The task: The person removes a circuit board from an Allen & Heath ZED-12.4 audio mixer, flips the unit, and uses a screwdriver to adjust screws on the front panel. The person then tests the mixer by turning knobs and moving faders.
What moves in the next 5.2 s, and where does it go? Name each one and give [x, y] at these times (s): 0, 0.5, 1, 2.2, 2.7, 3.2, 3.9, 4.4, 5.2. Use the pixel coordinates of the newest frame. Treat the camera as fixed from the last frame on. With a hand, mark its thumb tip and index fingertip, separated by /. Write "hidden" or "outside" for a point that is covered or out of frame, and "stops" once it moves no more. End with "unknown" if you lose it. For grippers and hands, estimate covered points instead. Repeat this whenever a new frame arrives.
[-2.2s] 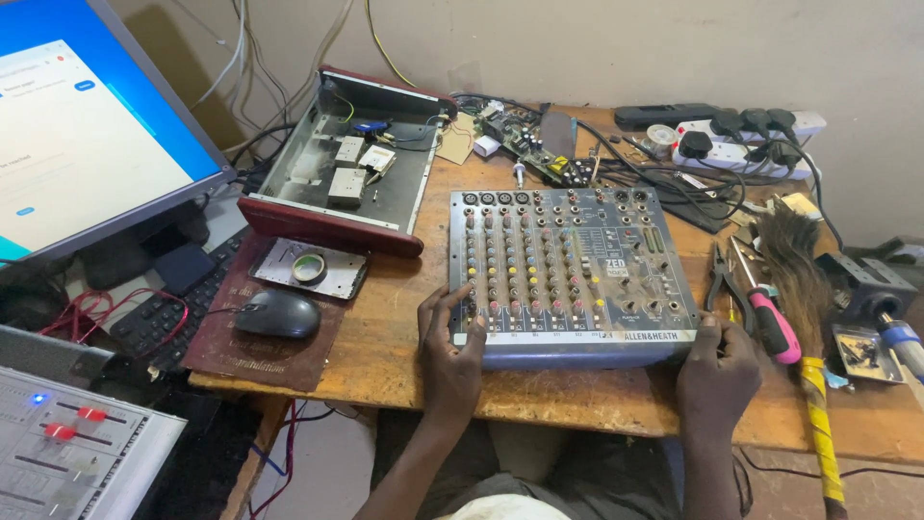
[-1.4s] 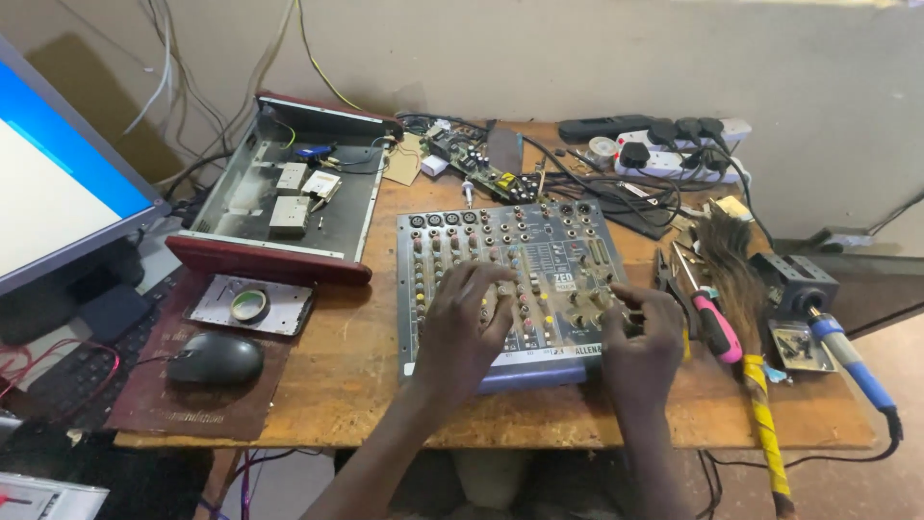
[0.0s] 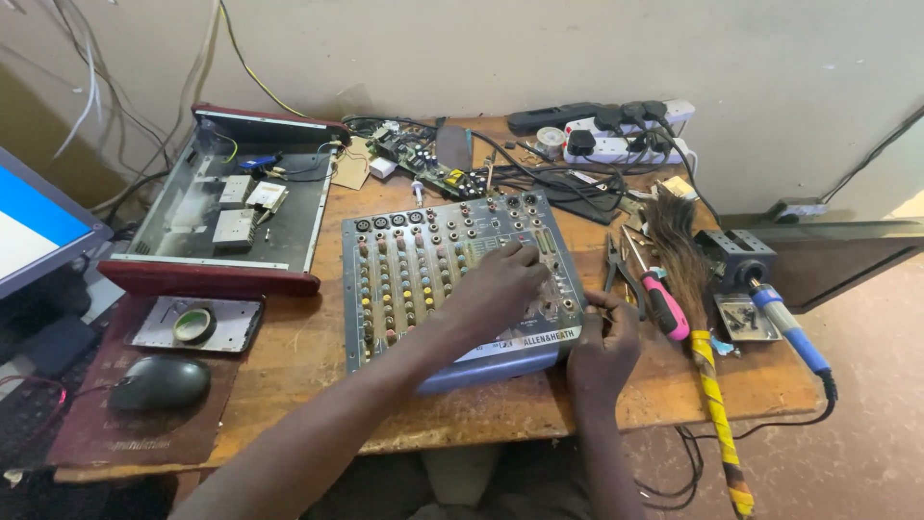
grey Allen & Heath audio mixer: [462, 295] [461, 297] [452, 292] [452, 292] [430, 291] stops
pink and black toothbrush: hidden hidden [609, 350] [586, 316] [586, 366] [577, 328] [569, 318] [560, 258] [561, 272]
left hand: [536, 290]/[539, 281] [564, 232]/[563, 227] [463, 302]/[478, 303] [451, 330]/[462, 326] [541, 367]/[555, 358] [540, 372]/[557, 366] [537, 371]/[547, 372] [539, 370]/[551, 369] [543, 363]/[554, 365]
right hand: [591, 311]/[586, 296] [586, 314]/[580, 298] [686, 316]/[693, 295] [589, 335]/[603, 320] [605, 402]/[596, 383] [593, 361]/[585, 355] [587, 353]/[579, 340] [578, 285]/[568, 276] [580, 299]/[570, 293]

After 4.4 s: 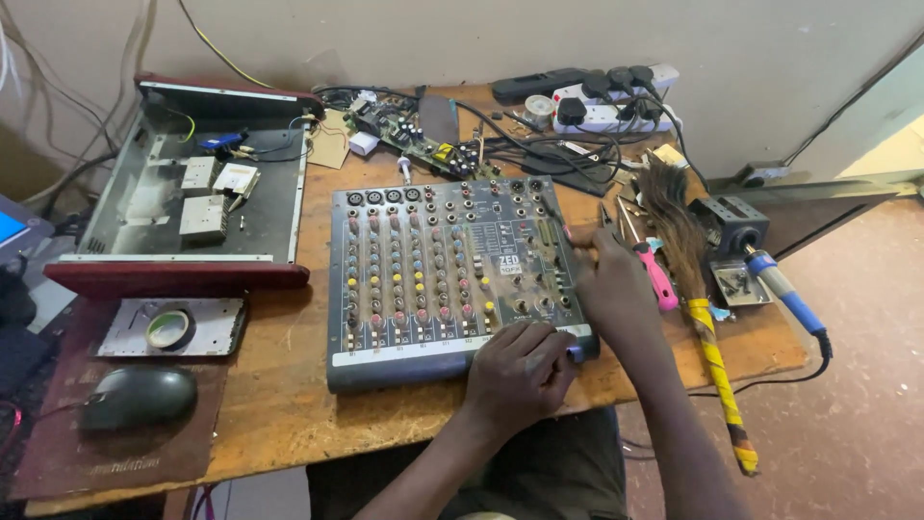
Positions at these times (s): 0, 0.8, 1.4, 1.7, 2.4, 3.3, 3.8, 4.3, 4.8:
grey Allen & Heath audio mixer: [456, 280] [456, 278] [451, 283] [446, 284] [441, 278] [438, 285] [448, 285] stops
pink and black toothbrush: [566, 231] [569, 246] [545, 214] [552, 246] [536, 203] [512, 217] [510, 200] [523, 219] [523, 206]
right hand: [584, 258]/[572, 249] [588, 273]/[575, 266] [556, 247]/[545, 234] [574, 280]/[566, 277] [547, 223]/[543, 225] [531, 241]/[528, 260] [530, 219]/[523, 211] [549, 250]/[533, 236] [540, 220]/[531, 224]

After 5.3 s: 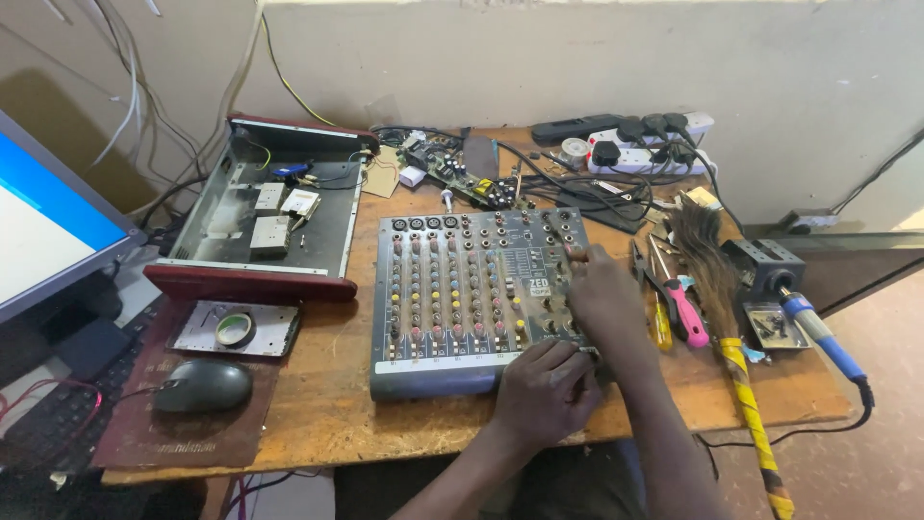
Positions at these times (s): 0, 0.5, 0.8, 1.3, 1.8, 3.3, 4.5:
pink and black toothbrush: [567, 248] [548, 247] [547, 244] [584, 292] [603, 328] [592, 279] [588, 303]
left hand: [584, 369]/[579, 382] [585, 370]/[593, 370] [585, 369]/[587, 375] [575, 367]/[585, 365] [580, 369]/[593, 360] [577, 369]/[591, 363] [580, 371]/[578, 374]
right hand: [582, 274]/[570, 265] [575, 266]/[557, 259] [567, 267]/[552, 264] [603, 317]/[591, 308] [627, 360]/[610, 345] [613, 306]/[599, 294] [608, 345]/[600, 323]

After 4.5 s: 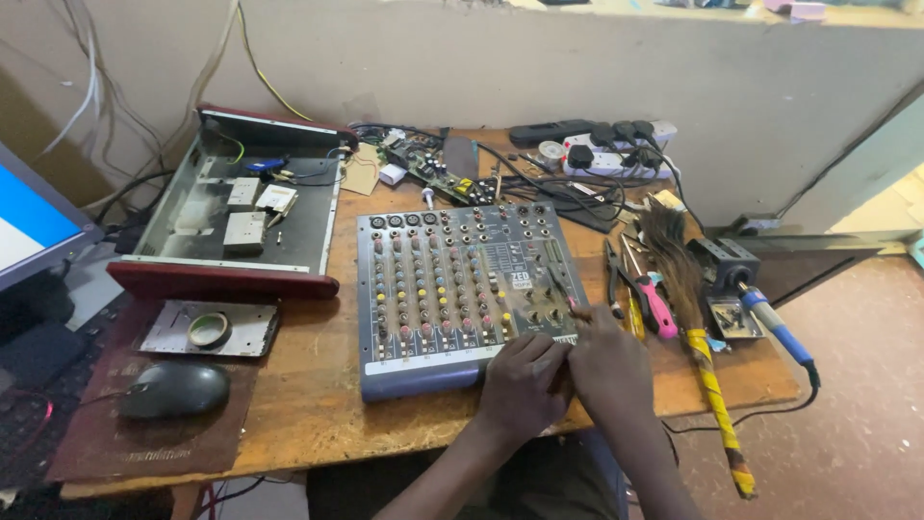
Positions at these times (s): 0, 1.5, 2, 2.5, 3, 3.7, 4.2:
pink and black toothbrush: [569, 302] [565, 296] [563, 267] [575, 316] [584, 310] [589, 270] [583, 266]
left hand: [563, 366]/[562, 369] [563, 360]/[569, 360] [571, 355]/[575, 354] [564, 358]/[576, 351] [562, 362]/[572, 359] stops
right hand: [588, 342]/[580, 321] [584, 312]/[573, 308] [580, 276]/[571, 278] [589, 343]/[585, 333] [601, 339]/[587, 325] [560, 285]/[601, 287] [569, 276]/[598, 303]

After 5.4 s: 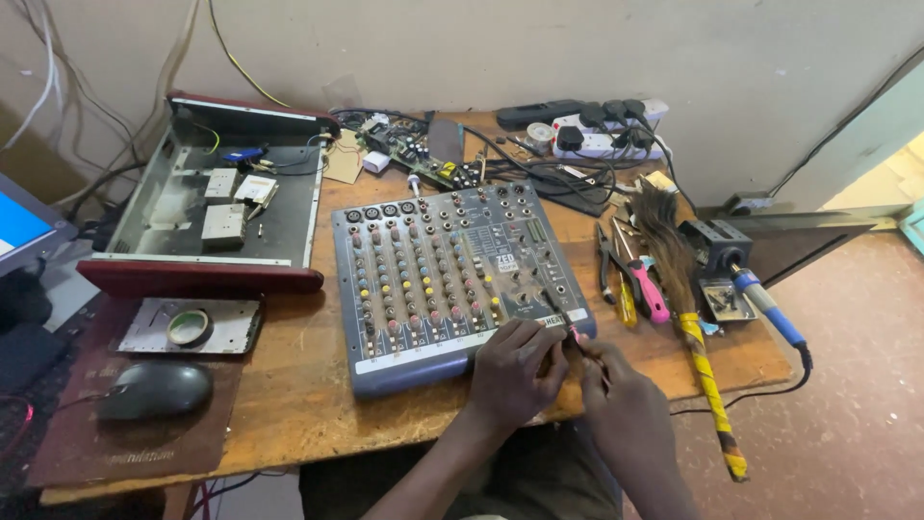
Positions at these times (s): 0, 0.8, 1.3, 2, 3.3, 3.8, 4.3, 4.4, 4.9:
pink and black toothbrush: [570, 328] [578, 290] [563, 278] [577, 279] [597, 339] [566, 350] [558, 333] [582, 354] [527, 368]
left hand: [554, 344]/[562, 337] [555, 341]/[565, 339] [556, 339]/[564, 338] [552, 344]/[561, 344] [552, 345]/[561, 339] [501, 321]/[513, 309] [498, 303]/[508, 288] stops
right hand: [591, 369]/[582, 344] [586, 321]/[578, 304] [581, 308]/[569, 297] [589, 300]/[581, 290] [603, 380]/[608, 360] [576, 394]/[575, 369] [566, 378]/[567, 362] [593, 401]/[592, 374] [538, 419]/[534, 399]

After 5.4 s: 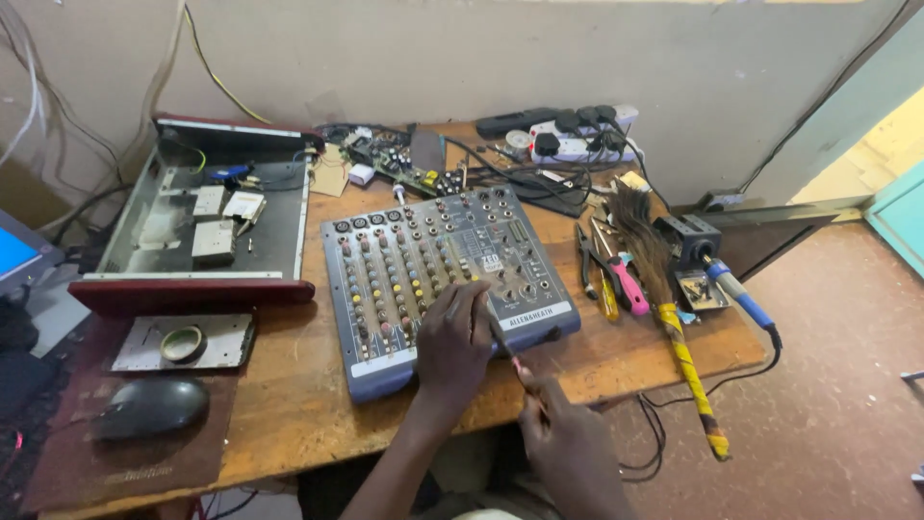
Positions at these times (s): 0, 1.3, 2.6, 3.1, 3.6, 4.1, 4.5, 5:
pink and black toothbrush: [515, 361] [553, 300] [551, 330] [570, 323] [548, 302] [562, 299] [546, 306] [547, 312]
left hand: [479, 300]/[488, 285] [483, 295]/[487, 287] [481, 301]/[489, 286] [481, 298]/[488, 286] [478, 301]/[485, 288] [472, 301]/[480, 288] [432, 270]/[443, 257] [429, 290]/[431, 290]
right hand: [531, 407]/[524, 382] [571, 323]/[560, 311] [570, 368]/[561, 347] [602, 350]/[585, 342] [573, 314]/[568, 316] [578, 311]/[576, 304] [559, 319]/[558, 312] [562, 325]/[559, 318]

